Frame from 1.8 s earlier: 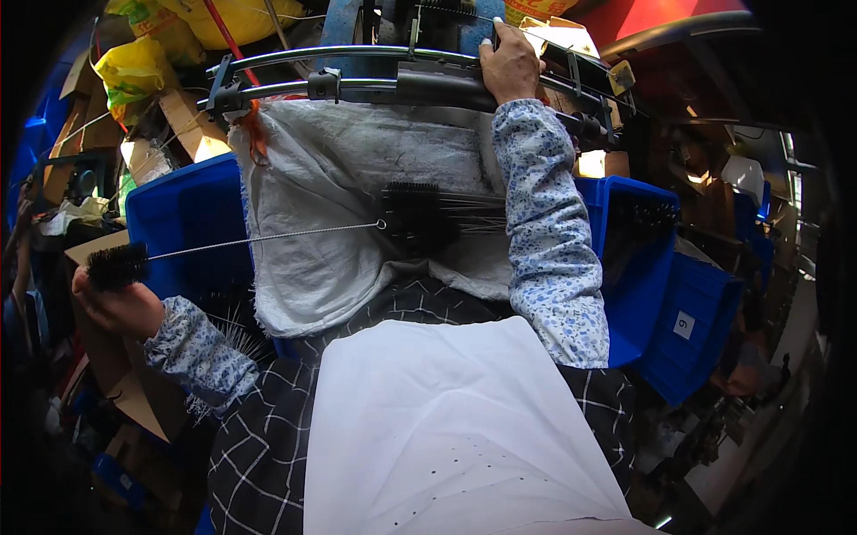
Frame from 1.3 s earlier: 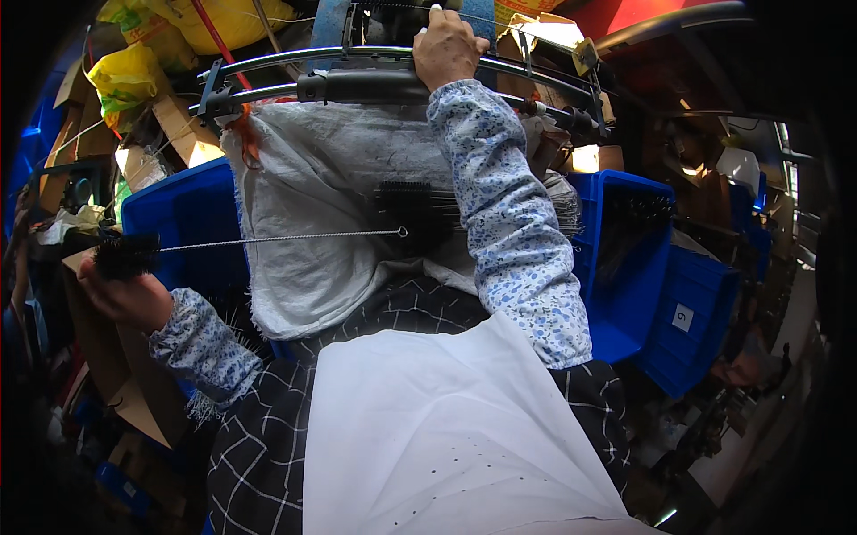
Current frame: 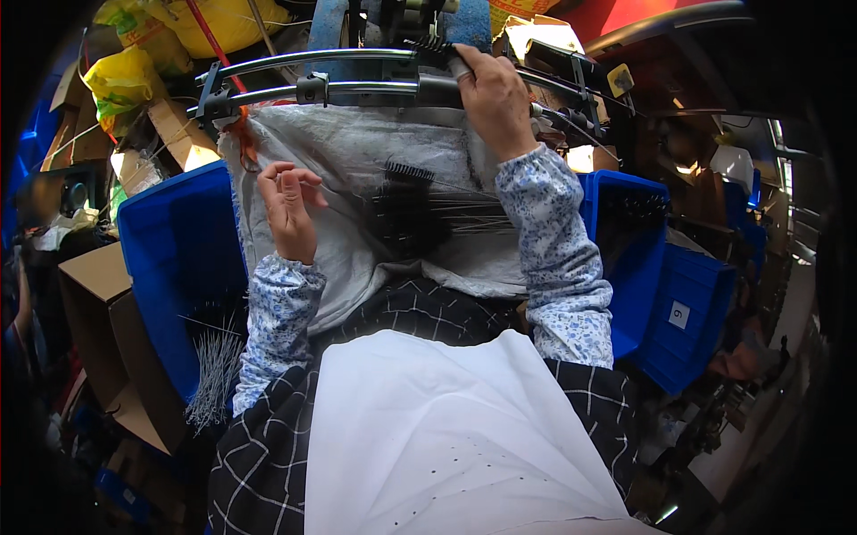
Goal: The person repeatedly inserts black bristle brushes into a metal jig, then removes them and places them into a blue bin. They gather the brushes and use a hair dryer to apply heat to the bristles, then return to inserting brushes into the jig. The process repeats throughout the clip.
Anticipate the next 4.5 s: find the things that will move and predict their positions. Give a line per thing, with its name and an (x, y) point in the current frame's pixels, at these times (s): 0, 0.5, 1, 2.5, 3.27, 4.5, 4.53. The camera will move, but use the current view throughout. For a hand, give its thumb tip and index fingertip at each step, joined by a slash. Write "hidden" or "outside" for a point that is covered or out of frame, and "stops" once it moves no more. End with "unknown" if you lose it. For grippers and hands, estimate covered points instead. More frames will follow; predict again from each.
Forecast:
single black bristle brush with wire handle: (485, 64) (497, 35) (505, 28) (519, 30) hidden hidden hidden
bunch of black wire-handled brushes: (442, 214) (442, 214) (442, 214) (442, 214) (479, 204) (535, 253) (534, 253)
left hand: (291, 174)/(302, 170) (305, 200)/(303, 201) (304, 200)/(302, 200) (305, 197)/(303, 197) (466, 228)/(466, 186) (526, 280)/(533, 261) (525, 276)/(530, 259)
right hand: (455, 70)/(454, 57) (474, 34)/(469, 20) (495, 46)/(509, 23) (519, 34)/(523, 25) (487, 254)/(480, 243) (570, 306)/(610, 304) (576, 315)/(624, 322)

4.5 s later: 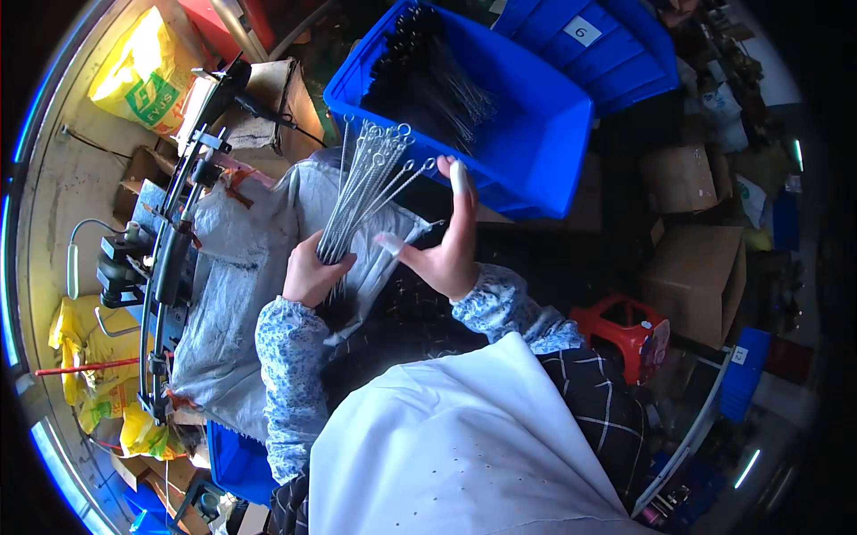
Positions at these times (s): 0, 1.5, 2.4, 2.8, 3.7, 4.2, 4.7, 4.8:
bunch of black wire-handled brushes: hidden hidden hidden hidden (358, 487) (364, 485) (315, 514) (308, 523)
blue plastic bin: (241, 457) (292, 470) (284, 500) stops
left hand: (351, 258)/(343, 240) (318, 505)/(310, 507) (366, 488)/(357, 494) (372, 513)/(365, 507) (388, 488)/(379, 486) (392, 487)/(382, 484) (359, 513)/(350, 511) (358, 522)/(350, 520)
right hand: (381, 246)/(427, 175) (440, 94)/(449, 75) (453, 115)/(446, 96) (442, 121)/(431, 106) (464, 150)/(448, 132) (489, 147)/(482, 135) (425, 99)/(419, 89) (413, 98)/(406, 87)

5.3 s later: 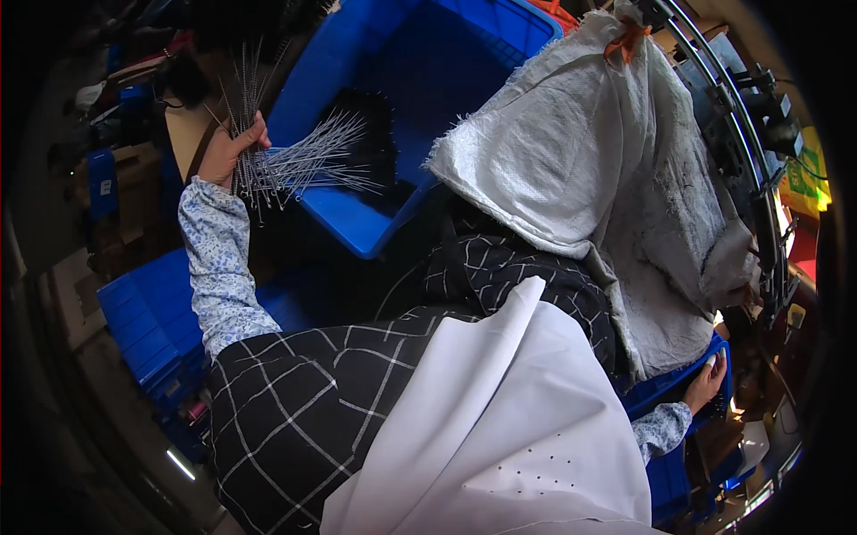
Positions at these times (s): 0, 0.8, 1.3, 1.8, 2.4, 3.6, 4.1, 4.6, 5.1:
bunch of black wire-handled brushes: (244, 94) (352, 137) (411, 75) (477, 35) (466, 57) stops
large bunch of black wire-handled brushes: (328, 150) (328, 150) (328, 150) (328, 150) (328, 150) (363, 142) (372, 168) (319, 121) (306, 136)
left hand: (261, 122)/(261, 120) (372, 174)/(382, 171) (400, 80)/(423, 93) (456, 39)/(462, 35) (430, 71)/(416, 76) (357, 203)/(331, 205) (370, 220)/(347, 218) (349, 211)/(352, 210) (393, 196)/(380, 167)
right hand: (714, 357)/(722, 349) (375, 124)/(388, 127) (481, 83)/(475, 88) (515, 100)/(504, 101) (522, 99)/(506, 99) (519, 99)/(502, 98) (498, 111)/(492, 106) (389, 183)/(425, 195) (366, 148)/(386, 125)

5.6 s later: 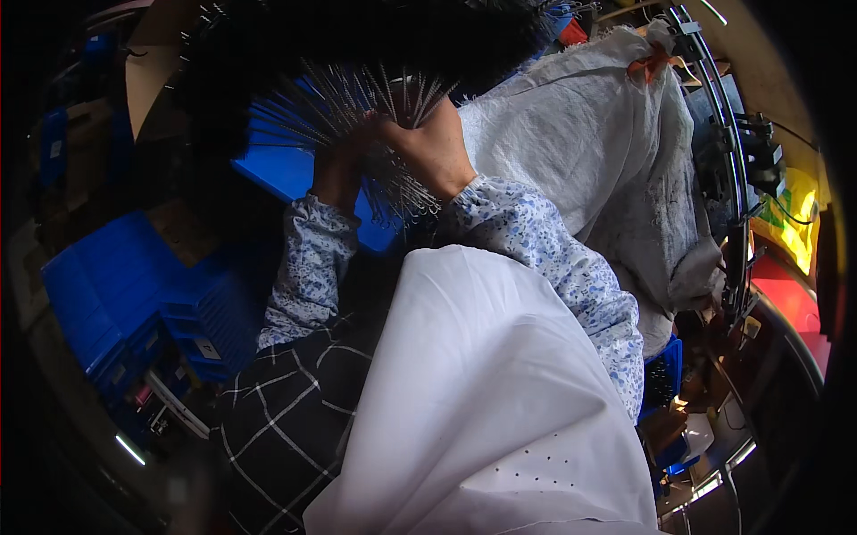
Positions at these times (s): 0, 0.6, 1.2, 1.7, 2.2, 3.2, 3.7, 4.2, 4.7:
large bunch of black wire-handled brushes: (345, 114) (244, 129) (260, 124) (275, 118) (315, 139) (338, 142) (349, 81) (367, 122) (383, 175)
small bunch of black wire-handled brushes: hidden (527, 101) (621, 111) (680, 243) (760, 312) (562, 274) (573, 254) (570, 243) (571, 251)
left hand: (364, 129)/(371, 113) (263, 118)/(287, 101) (267, 106)/(288, 97) (282, 94)/(307, 83) (325, 124)/(343, 124) (334, 168)/(342, 172) (338, 83)/(361, 84) (358, 141)/(360, 146) (383, 217)/(366, 213)
right hand: (384, 117)/(394, 106) (431, 110)/(427, 106) (542, 89)/(534, 88) (648, 268)/(656, 213) (744, 355)/(756, 310) (585, 316)/(588, 257) (589, 295)/(589, 265) (587, 284)/(584, 245) (588, 291)/(585, 246)

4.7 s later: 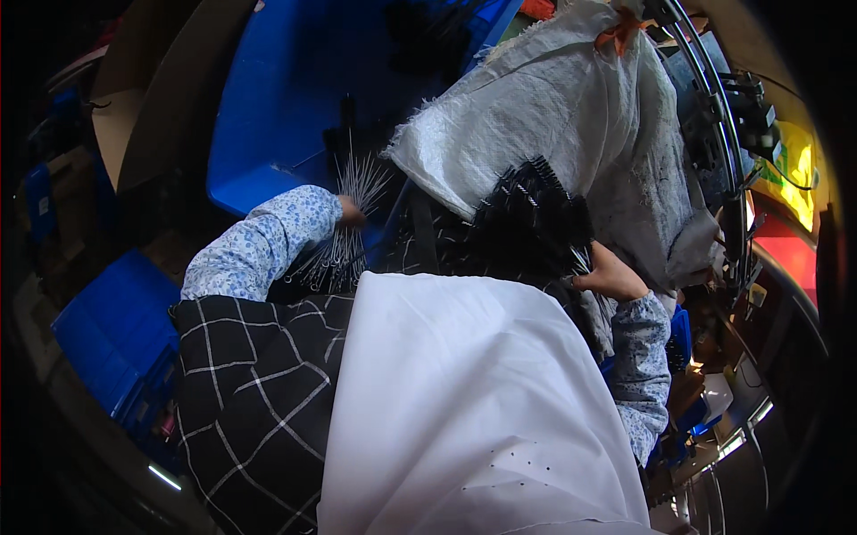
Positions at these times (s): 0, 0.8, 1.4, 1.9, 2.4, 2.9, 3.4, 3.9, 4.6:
small bunch of black wire-handled brushes: (556, 238) (563, 265) (565, 120) (518, 50) (405, 54) (304, 28) (321, 40) (320, 20) (320, 20)
blue plastic bin: (335, 87) (335, 87) (343, 78) (346, 85) (346, 85) (346, 85) (346, 85) (346, 85) (322, 103)
left hand: (367, 225)/(351, 221) (315, 170)/(319, 157) (331, 209)/(321, 204) (511, 131)/(514, 113) (484, 169)/(463, 114) (246, 92)/(242, 63) (273, 27)/(280, 16) (225, 146)/(186, 155) (232, 185)/(228, 195)
right hand: (573, 283)/(567, 234) (580, 295)/(579, 238) (593, 166)/(592, 116) (503, 22)/(514, 24) (385, 114)/(429, 47) (537, 65)/(522, 39) (498, 113)/(496, 97) stops

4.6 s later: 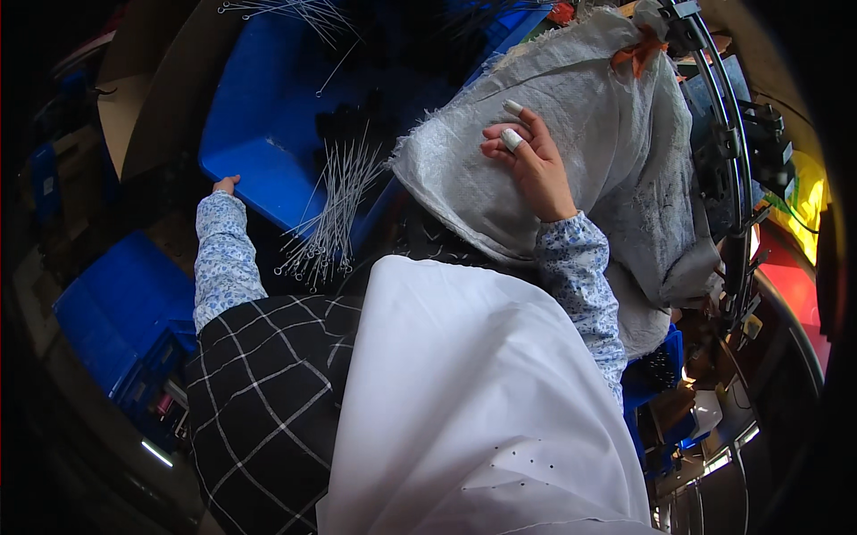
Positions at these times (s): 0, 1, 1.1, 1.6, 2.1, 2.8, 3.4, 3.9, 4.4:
large bunch of black wire-handled brushes: (348, 181) (348, 153) (345, 158) (302, 208) (704, 343) (676, 454) (674, 513) (677, 495) (662, 485)
black hair dryer: hidden hidden hidden hidden (702, 305) (700, 405) (722, 364) (720, 376) (700, 361)
blue plastic bin: (328, 100) (384, 45) stops
left hand: (232, 177)/(227, 186) (317, 196)/(308, 160) (308, 195)/(299, 165) (237, 215)/(248, 209) (411, 298)/(435, 147) (432, 315)/(532, 248) (391, 342)/(495, 299) (400, 347)/(485, 289) (398, 339)/(478, 274)
right hand: (514, 133)/(511, 108) (615, 252)/(618, 221) (663, 304)/(669, 281) (700, 274)/(704, 288) (694, 312)/(691, 316) (668, 426)/(679, 416) (675, 383)/(689, 376) (680, 396)/(690, 391) (662, 385)/(687, 386)

